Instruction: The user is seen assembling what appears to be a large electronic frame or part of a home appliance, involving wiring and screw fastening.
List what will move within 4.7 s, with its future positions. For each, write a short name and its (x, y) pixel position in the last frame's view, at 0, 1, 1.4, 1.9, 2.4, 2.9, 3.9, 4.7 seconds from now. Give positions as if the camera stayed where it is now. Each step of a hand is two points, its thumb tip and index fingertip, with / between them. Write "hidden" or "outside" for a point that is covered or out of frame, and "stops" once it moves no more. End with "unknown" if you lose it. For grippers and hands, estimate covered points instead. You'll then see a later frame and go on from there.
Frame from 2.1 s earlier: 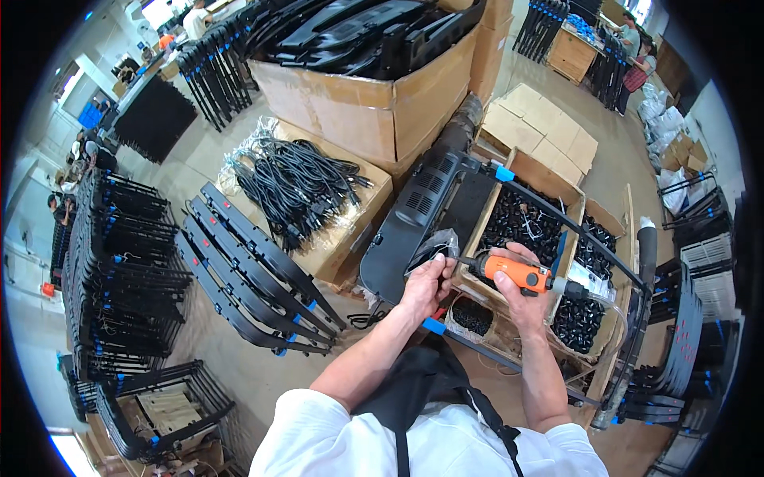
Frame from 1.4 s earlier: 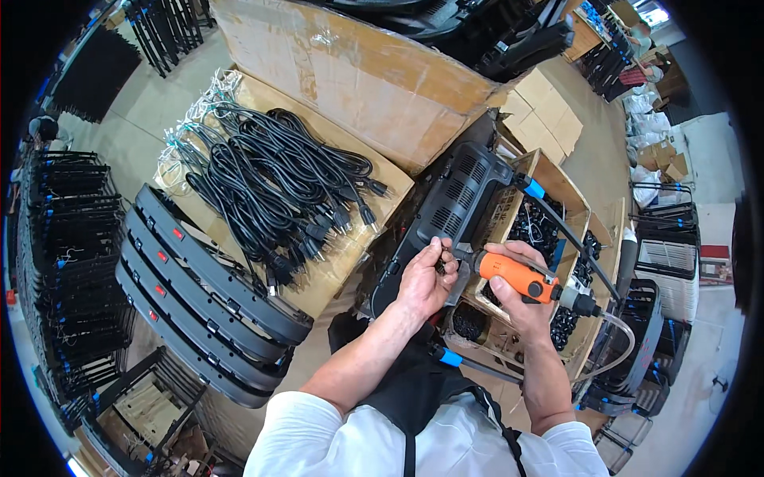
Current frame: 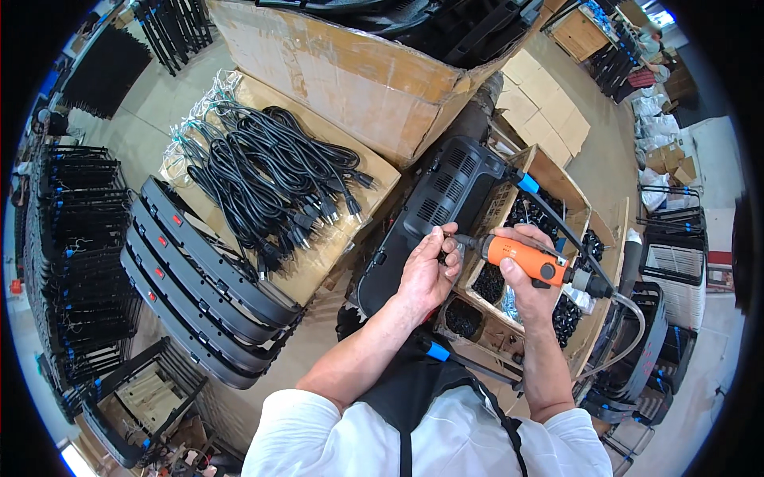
orange pneumatic screwdriver: (525, 260) (495, 215) (484, 207) (476, 211) (448, 216) (446, 210) (511, 382) (471, 388)
black frame with vented plastic cover: (427, 215) (428, 222) (431, 221) (433, 219) (430, 214) (426, 217) (421, 232) (421, 232)
handful of small black screws: (443, 256) hidden hidden hidden hidden hidden (414, 379) (408, 360)
left hand: (433, 226)/(452, 227) (386, 248)/(380, 241) (393, 258)/(381, 243) (395, 260)/(382, 245) (396, 259)/(384, 243) (396, 259)/(385, 243) (423, 359)/(430, 360) (410, 337)/(419, 343)
right hand: (504, 263)/(519, 228) (470, 218)/(480, 185) (458, 212)/(468, 181) (448, 218)/(457, 187) (422, 222)/(425, 197) (421, 220)/(422, 198) (495, 386)/(509, 358) (448, 388)/(465, 364)

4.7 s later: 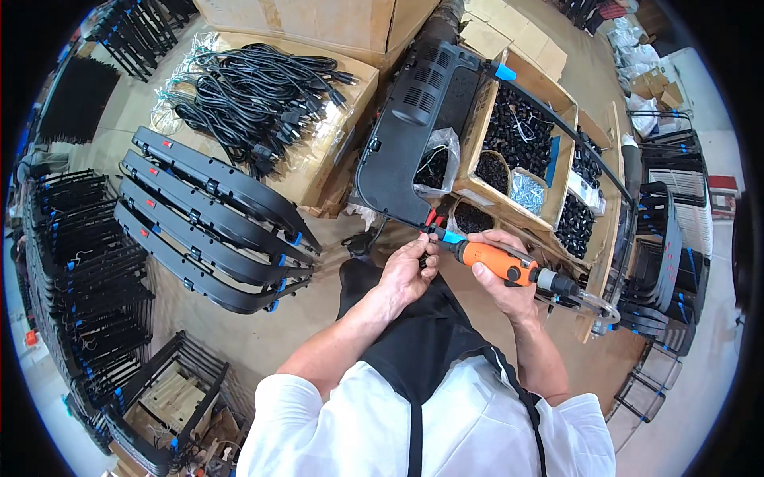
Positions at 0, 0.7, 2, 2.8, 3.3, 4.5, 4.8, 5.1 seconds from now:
orange pneumatic screwdriver: (500, 264) (498, 249) (462, 236) (458, 242) (429, 223) (454, 184) (455, 172) (448, 164)
handful of small black screws: (424, 260) hidden hidden (398, 246) (403, 253) (386, 217) (379, 212) (384, 208)
left hand: (421, 234)/(433, 238) (402, 209)/(407, 206) (388, 220)/(393, 229) (389, 216)/(402, 222) (394, 228)/(408, 232) (383, 194)/(391, 191) (376, 187)/(386, 187) (370, 178)/(381, 185)
right hand: (474, 268)/(487, 235) (472, 251)/(485, 218) (440, 245)/(438, 220) (432, 250)/(433, 214) (408, 229)/(406, 203) (427, 199)/(430, 158) (430, 185)/(434, 145) (422, 179)/(428, 139)

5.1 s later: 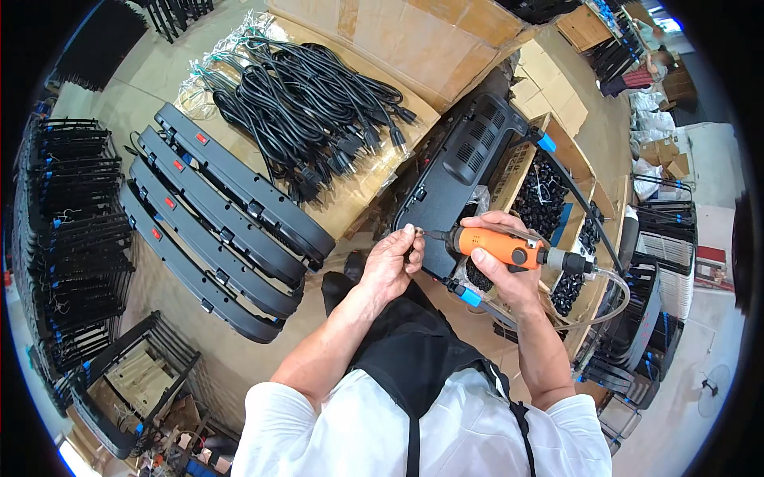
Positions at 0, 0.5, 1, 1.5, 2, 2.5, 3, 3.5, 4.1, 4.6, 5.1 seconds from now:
orange pneumatic screwdriver: (500, 247) (487, 236) (459, 219) (460, 220) (564, 206) (594, 147) (571, 125) (566, 121) (577, 123) (570, 107) (546, 96)
handful of small black screws: (415, 257) (424, 252) (443, 238) (461, 225) (479, 211) (532, 175) (524, 182) (514, 167) (511, 145) stops
left hand: (409, 225)/(418, 235) (419, 224)/(433, 230) (417, 241)/(426, 246) (407, 235)/(419, 243) (481, 183)/(489, 190) (531, 155)/(537, 162) (525, 160)/(530, 168) (515, 147)/(520, 154) (504, 124)/(514, 129) (503, 119)/(517, 125) (514, 145)/(519, 151)
right hand: (475, 255)/(487, 216) (460, 241)/(470, 207) (430, 224)/(434, 201) (432, 224)/(438, 196) (544, 207)/(553, 180) (580, 140)/(584, 128) (556, 123)/(559, 112) (551, 122)/(552, 114) (562, 121)/(563, 106) (554, 104)/(555, 91) (530, 99)/(531, 89)

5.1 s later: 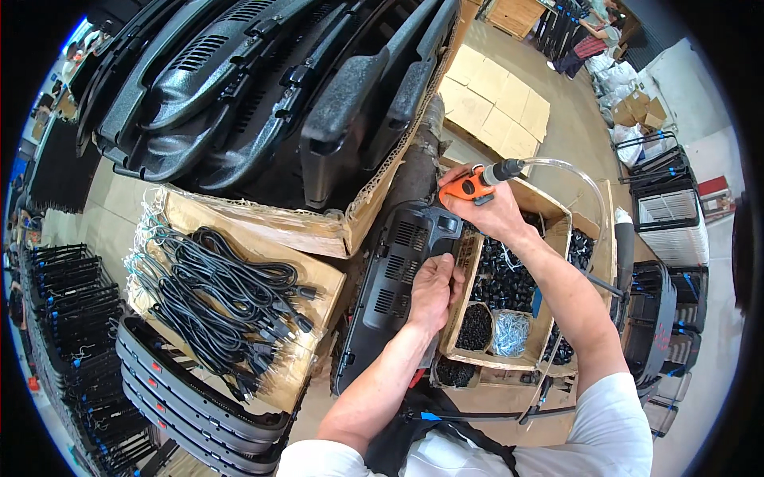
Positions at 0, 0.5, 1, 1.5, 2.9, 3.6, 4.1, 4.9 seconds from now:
orange pneumatic screwdriver: (470, 186) (473, 183) (474, 187) (472, 219) (421, 191) outside (494, 382) (495, 374)
black frame with vented plastic cover: (389, 289) (389, 289) (389, 289) (389, 289) (389, 289) (389, 289) (378, 302) (380, 271)
handful of small black screws: (444, 248) (437, 256) (431, 264) (416, 255) (418, 356) hidden hidden hidden
left hand: (449, 256)/(456, 260) (422, 252)/(433, 256) (416, 240)/(430, 239) (397, 231)/(410, 230) (412, 335)/(424, 336) (472, 387)/(462, 382) (474, 410)/(444, 407) (456, 416)/(446, 415)
right hand: (449, 204)/(450, 184) (450, 202)/(451, 184) (449, 204)/(452, 175) (442, 241)/(441, 202) (392, 221)/(398, 195) outside (500, 378)/(496, 375) (531, 220)/(531, 219)

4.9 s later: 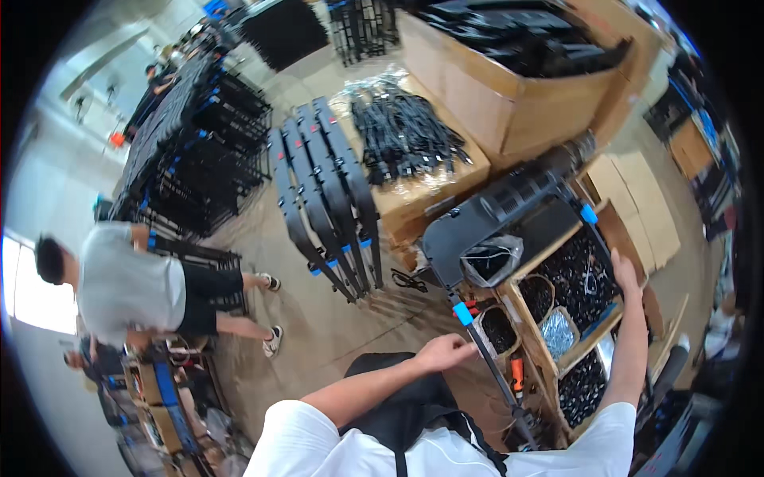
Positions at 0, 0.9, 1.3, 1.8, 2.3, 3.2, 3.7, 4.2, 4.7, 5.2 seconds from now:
black frame with vented plastic cover: (495, 215) (247, 113) (239, 220) (264, 205) stops
black open frame with blue clips: hidden hidden hidden hidden hidden outside outside outside (587, 446) (501, 204)
left hand: (474, 350)/(464, 352) (244, 254)/(257, 253) (251, 200)/(253, 195) (284, 182)/(285, 177) (280, 314)/(281, 321) (367, 343)/(365, 341) (472, 402)/(472, 395) outside (503, 474)/(496, 466) (452, 234)/(446, 239)
right hand: (613, 250)/(614, 260) (538, 445)/(605, 350) (310, 336)/(314, 326) (321, 302)/(325, 298) (371, 409)/(377, 413) outside outside outside outside outside

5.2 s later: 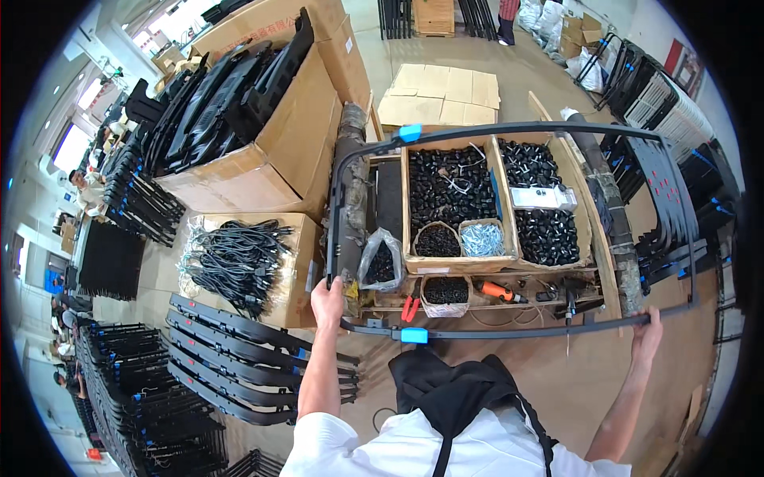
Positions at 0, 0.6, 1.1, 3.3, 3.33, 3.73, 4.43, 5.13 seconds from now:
black open frame with blue clips: (334, 227) (331, 222) (381, 204) stops
black pneumatic drill: (571, 296) (571, 296) (567, 300) (676, 277) (677, 267) (632, 154) (622, 148) (620, 148)
left hand: (340, 277)/(342, 284) (325, 278)/(310, 273) (438, 231)/(434, 226) (683, 266)/(681, 268) (686, 258)/(684, 260) (638, 142)/(639, 146) (627, 136)/(628, 140) (625, 135)/(625, 140)
right hand: (654, 309)/(650, 312) (590, 311)/(586, 306) (561, 303)/(564, 302) (665, 285)/(663, 291) (667, 277)/(666, 283) (632, 163)/(633, 172) (622, 155)/(625, 166) (618, 157)/(620, 162)

